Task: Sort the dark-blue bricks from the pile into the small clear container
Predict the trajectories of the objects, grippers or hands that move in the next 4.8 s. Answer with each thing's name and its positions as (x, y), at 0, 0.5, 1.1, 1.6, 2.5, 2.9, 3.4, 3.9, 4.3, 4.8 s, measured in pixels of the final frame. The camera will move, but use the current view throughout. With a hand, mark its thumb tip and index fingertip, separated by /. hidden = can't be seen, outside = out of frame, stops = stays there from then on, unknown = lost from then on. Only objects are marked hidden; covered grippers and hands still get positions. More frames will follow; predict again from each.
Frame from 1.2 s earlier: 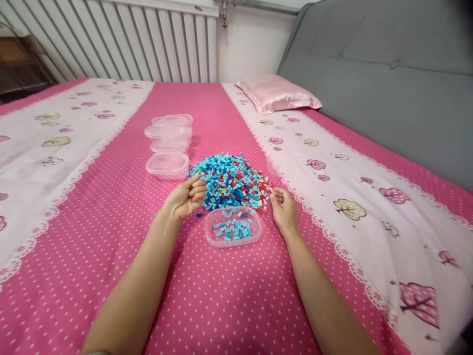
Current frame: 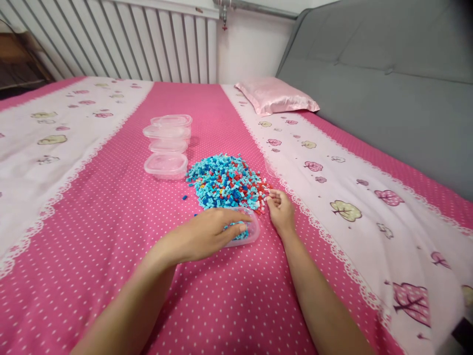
left hand: (246, 227)/(261, 225) (186, 199)/(190, 196) (192, 217)/(198, 215) (189, 214)/(194, 216) (209, 209)/(207, 197) (205, 209)/(207, 207) (206, 204)/(204, 200) (197, 186)/(195, 182) (203, 183)/(203, 181) (200, 174)/(211, 176)

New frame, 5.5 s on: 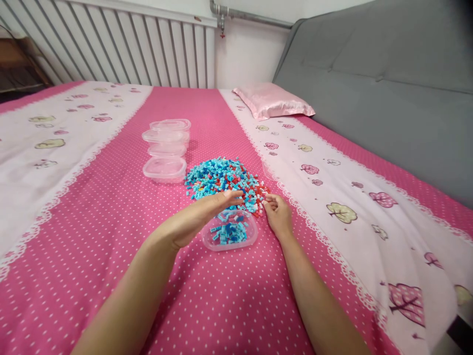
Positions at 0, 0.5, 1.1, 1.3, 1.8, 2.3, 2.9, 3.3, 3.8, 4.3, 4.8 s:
handful of light-blue bricks: hidden hidden hidden hidden hidden (195, 193) (194, 192) (198, 189) (223, 205) hidden hidden
left hand: (231, 192)/(245, 197) (189, 201)/(186, 191) (204, 209)/(201, 197) (206, 209)/(207, 196) (201, 203)/(201, 198) (197, 191)/(197, 186) (192, 184)/(201, 179) (186, 175)/(205, 176) (212, 173)/(239, 187) (192, 191)/(193, 191) (203, 191)/(194, 181)

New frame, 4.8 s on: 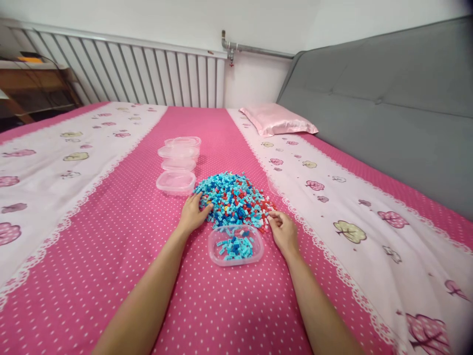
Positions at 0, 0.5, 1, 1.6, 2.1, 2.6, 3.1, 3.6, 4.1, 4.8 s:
left hand: (211, 204)/(203, 194) (219, 210)/(221, 197) (210, 205)/(209, 199) (219, 216)/(213, 202) (214, 202)/(215, 190) (207, 224)/(207, 206) (214, 217)/(215, 204) (213, 217)/(218, 206) (215, 221)/(225, 208) (217, 214)/(221, 211)

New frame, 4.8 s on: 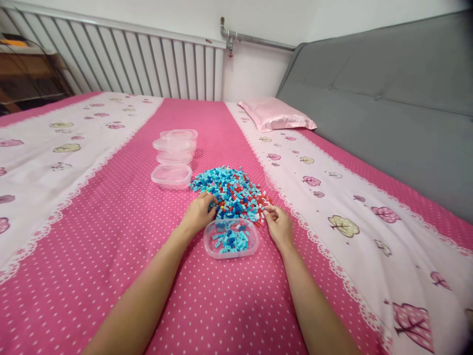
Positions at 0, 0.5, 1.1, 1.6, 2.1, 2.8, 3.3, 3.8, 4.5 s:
small clear plastic container: (231, 239) (231, 239) (231, 239) (231, 239) (231, 239) (232, 243) (232, 250) stops
handful of mixed blue bricks: hidden (203, 201) (206, 195) (228, 206) hidden hidden hidden hidden hidden
left hand: (213, 208)/(217, 205) (206, 194)/(205, 192) (196, 184)/(210, 184) (217, 184)/(239, 191) (218, 183)/(230, 185) (241, 256)/(243, 221) (235, 253)/(239, 224) (219, 222)/(225, 209) (231, 224)/(235, 209)
right hand: (266, 211)/(265, 209) (266, 211)/(265, 208) (266, 211)/(265, 208) (266, 211)/(264, 208) (266, 212)/(263, 201) (267, 207)/(263, 204) (244, 221)/(247, 204) (247, 220)/(247, 205) (241, 221)/(239, 206)

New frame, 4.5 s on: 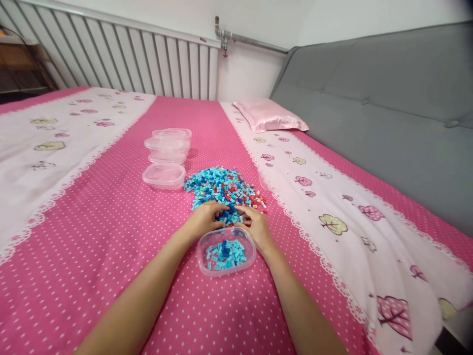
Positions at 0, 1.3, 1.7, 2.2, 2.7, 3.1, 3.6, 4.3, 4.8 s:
handful of mixed blue bricks: hidden (241, 213) (249, 211) (256, 208) (254, 206) (251, 203) (221, 211) (227, 232) hidden
left hand: (225, 224)/(229, 209) (228, 212)/(227, 211) (229, 211)/(226, 205) (215, 190)/(225, 192) (220, 196)/(233, 200) (221, 199)/(236, 202) (214, 197)/(226, 194) (229, 194)/(254, 213) (218, 206)/(224, 196)
right hand: (235, 222)/(234, 207) (238, 216)/(236, 208) (248, 207)/(249, 203) (264, 198)/(259, 196) (266, 195)/(259, 191) (272, 189)/(255, 188) (293, 185)/(266, 184) (271, 204)/(264, 206) (267, 205)/(263, 207)

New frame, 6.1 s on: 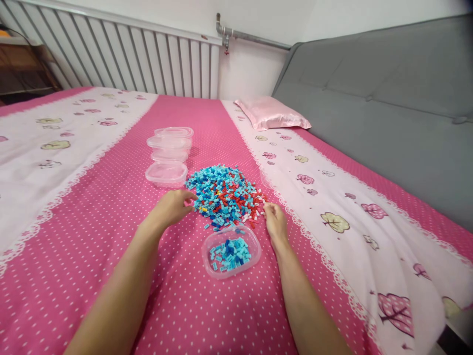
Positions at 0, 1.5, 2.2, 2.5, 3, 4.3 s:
left hand: (195, 209)/(199, 203) (197, 205)/(200, 201) (201, 205)/(195, 191) (203, 205)/(200, 190) (202, 203)/(203, 193) (202, 205)/(198, 201)

